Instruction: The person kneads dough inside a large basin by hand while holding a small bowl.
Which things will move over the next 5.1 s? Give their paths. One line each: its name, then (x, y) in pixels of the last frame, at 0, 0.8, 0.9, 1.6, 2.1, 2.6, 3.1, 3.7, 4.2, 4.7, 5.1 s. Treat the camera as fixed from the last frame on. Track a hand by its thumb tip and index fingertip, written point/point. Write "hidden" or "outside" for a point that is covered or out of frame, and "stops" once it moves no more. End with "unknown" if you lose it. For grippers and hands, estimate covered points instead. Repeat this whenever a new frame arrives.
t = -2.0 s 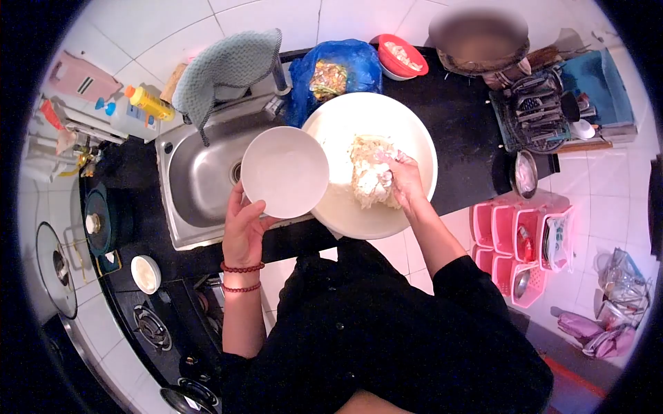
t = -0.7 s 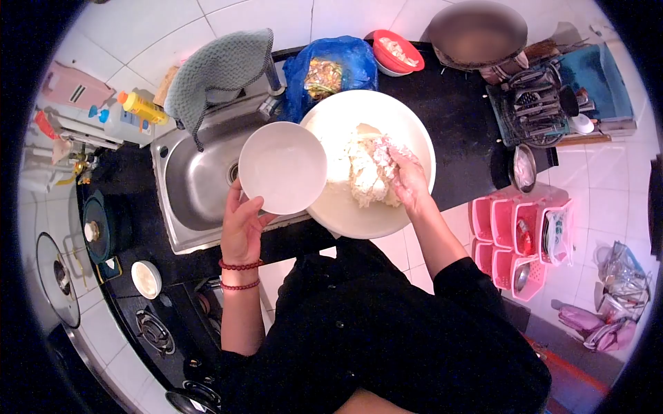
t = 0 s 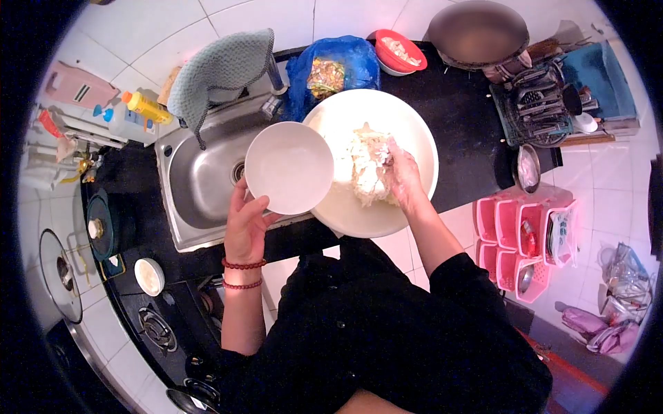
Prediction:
right hand: (386, 142)/(380, 142) (378, 159)/(376, 149) (375, 157)/(373, 152) (372, 146)/(371, 162) (368, 161)/(363, 151) (375, 151)/(367, 151) (384, 148)/(372, 141) (382, 149)/(372, 138) (378, 148)/(368, 141) (377, 141)/(372, 156) (354, 189)/(358, 157)

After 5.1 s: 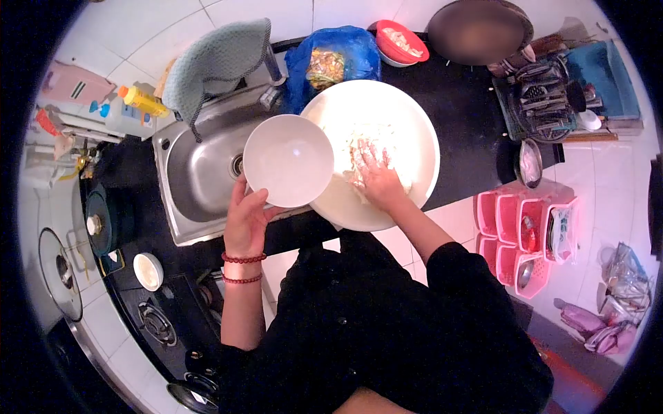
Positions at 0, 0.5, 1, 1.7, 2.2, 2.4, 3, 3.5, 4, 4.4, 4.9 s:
small white bowl: (288, 160) (300, 162) (281, 161) (322, 134) (314, 128) (283, 132) (286, 142) (321, 137) (290, 144) (278, 143) (276, 142)
lump of pale dough: (371, 158) (375, 162) (368, 160) (371, 158) (371, 158) (361, 153) (353, 154) (373, 151) (366, 152) (363, 163) (362, 159)
left hand: (261, 190)/(255, 166) (274, 191)/(267, 163) (256, 193)/(250, 169) (303, 155)/(289, 133) (297, 148)/(283, 130) (265, 156)/(253, 139) (270, 167)/(256, 148) (304, 157)/(289, 138) (272, 167)/(259, 149) (257, 168)/(246, 148) (255, 166)/(246, 146)
right hand: (353, 181)/(358, 149) (359, 194)/(345, 178) (374, 169)/(364, 144) (344, 148)/(342, 133) (339, 106)/(339, 120) (343, 133)/(330, 133) (320, 127)/(313, 122) (361, 116)/(361, 126) (357, 178)/(354, 164) (358, 176)/(353, 165) (354, 175)/(357, 174)

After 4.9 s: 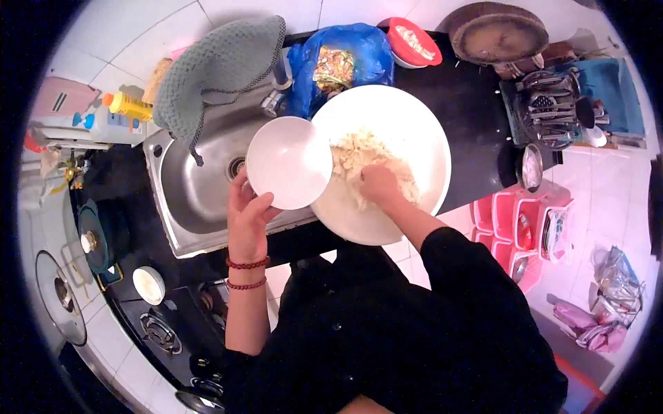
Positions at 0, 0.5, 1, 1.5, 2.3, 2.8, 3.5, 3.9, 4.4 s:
small white bowl: (289, 162) (312, 160) (331, 158) (350, 156) (373, 149) (298, 170) (258, 177) (248, 188) (259, 202)
lump of pale dough: (371, 168) (384, 172) (384, 169) (382, 170) (403, 183) (374, 167) (354, 161) (363, 167) (356, 172)
left hand: (267, 193)/(253, 165) (290, 192)/(272, 161) unknown
right hand: (363, 185)/(366, 183) (391, 172)/(382, 162) (394, 162)/(389, 158) (393, 171)/(394, 167) (404, 132)/(400, 145) (383, 153)/(397, 133) (350, 152)/(346, 145) (372, 157)/(370, 136) (325, 168)/(327, 154)

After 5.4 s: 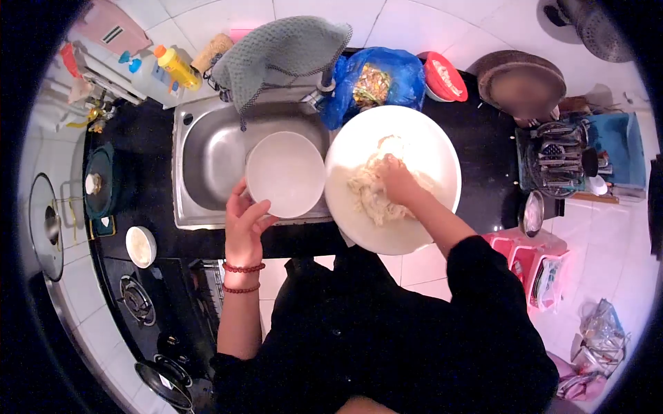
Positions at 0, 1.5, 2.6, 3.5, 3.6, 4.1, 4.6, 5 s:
small white bowl: (285, 175) (276, 184) (313, 170) (331, 164) (333, 167) (323, 171) (320, 164) (324, 179)
lump of pale dough: (385, 184) (378, 192) (405, 203) (393, 166) (393, 168) (390, 213) (385, 200) (397, 150)
left hand: (265, 203)/(250, 177) (256, 212)/(242, 185) (288, 195)/(277, 166) (310, 187)/(293, 160) (311, 189)/(297, 161) (299, 193)/(287, 163) (298, 186)/(285, 161) (300, 206)/(287, 178)
right hand: (389, 178)/(383, 161) (352, 184)/(352, 172) (416, 223)/(412, 208) (401, 162)/(397, 144) (388, 148)/(386, 135) (392, 241)/(388, 221) (383, 210)/(379, 195) (411, 171)/(420, 133)

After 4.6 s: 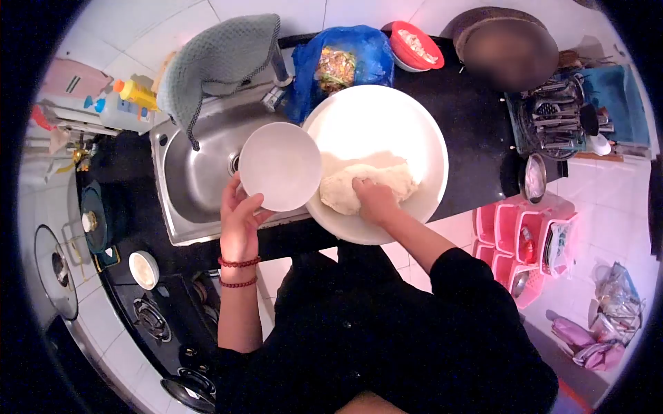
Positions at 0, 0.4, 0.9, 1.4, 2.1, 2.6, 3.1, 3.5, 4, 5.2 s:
small white bowl: (280, 167) (286, 180) (281, 181) (278, 171) (288, 159) (289, 165) (293, 174) (296, 166) (323, 160) (330, 161)
lump of pale dough: (367, 186) (370, 132) (367, 163) (365, 160) (366, 159) (363, 164) (362, 165) (358, 163) (360, 170) (364, 168)
left hand: (258, 195)/(246, 170) (265, 214)/(250, 187) (258, 214)/(248, 187) (255, 201)/(246, 174) (266, 188)/(251, 159) (264, 194)/(254, 167) (268, 204)/(258, 172) (275, 197)/(258, 169) (303, 183)/(288, 156) (316, 184)/(293, 154)
right hand: (366, 198)/(360, 182) (389, 153)/(393, 110) (394, 168)/(392, 163) (359, 165)/(361, 160) (351, 135)/(353, 134) (358, 200)/(365, 200) (352, 213)/(356, 210) (348, 169)/(351, 168) (364, 163)/(370, 174) (364, 174)/(366, 172)

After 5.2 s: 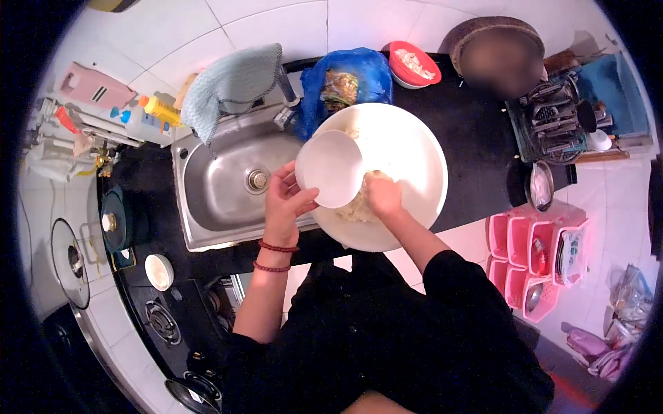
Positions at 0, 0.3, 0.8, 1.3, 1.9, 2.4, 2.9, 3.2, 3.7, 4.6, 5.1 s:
small white bowl: (329, 170) (327, 171) (340, 164) (335, 169) (294, 170) (283, 187) (284, 184) (284, 185) (267, 190) (274, 189) (261, 174)
left hand: (315, 189)/(297, 164) (314, 189)/(297, 166) (337, 184)/(320, 158) (322, 187)/(307, 164) (277, 191)/(267, 170) (267, 209)/(254, 184) (264, 209)/(255, 185) (264, 209)/(253, 185) (252, 218)/(241, 191) (254, 215)/(244, 189) (241, 196)/(233, 173)
right hand: (368, 187)/(370, 185) (381, 199)/(382, 196) (340, 166)/(348, 161) (357, 155)/(362, 157) (364, 156)/(362, 148) (369, 158)/(367, 150) (369, 199)/(369, 195) (367, 200)/(367, 193) (350, 134)/(365, 125) (337, 179)/(351, 151) (339, 146)/(344, 135)

